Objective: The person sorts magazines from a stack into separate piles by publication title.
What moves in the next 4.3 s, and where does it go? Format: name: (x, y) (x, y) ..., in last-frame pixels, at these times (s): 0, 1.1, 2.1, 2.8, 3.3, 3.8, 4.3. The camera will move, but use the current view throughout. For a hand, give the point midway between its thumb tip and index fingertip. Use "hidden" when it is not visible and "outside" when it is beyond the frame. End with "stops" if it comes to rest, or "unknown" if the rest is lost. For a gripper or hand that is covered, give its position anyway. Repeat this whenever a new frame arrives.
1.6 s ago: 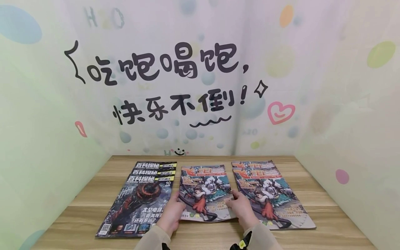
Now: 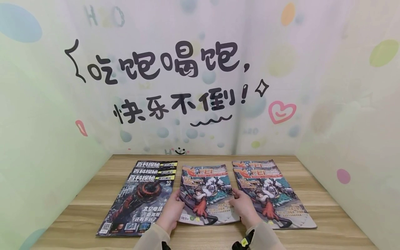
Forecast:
comic magazine with orange title and anime cover: (207, 194) (213, 190) (254, 197) (274, 204) (278, 207) (277, 208) hidden
left hand: (180, 196) (187, 195) (227, 201) (247, 209) (251, 211) (249, 214) unknown
right hand: (232, 195) (239, 191) (279, 197) (300, 204) (304, 208) (304, 211) unknown

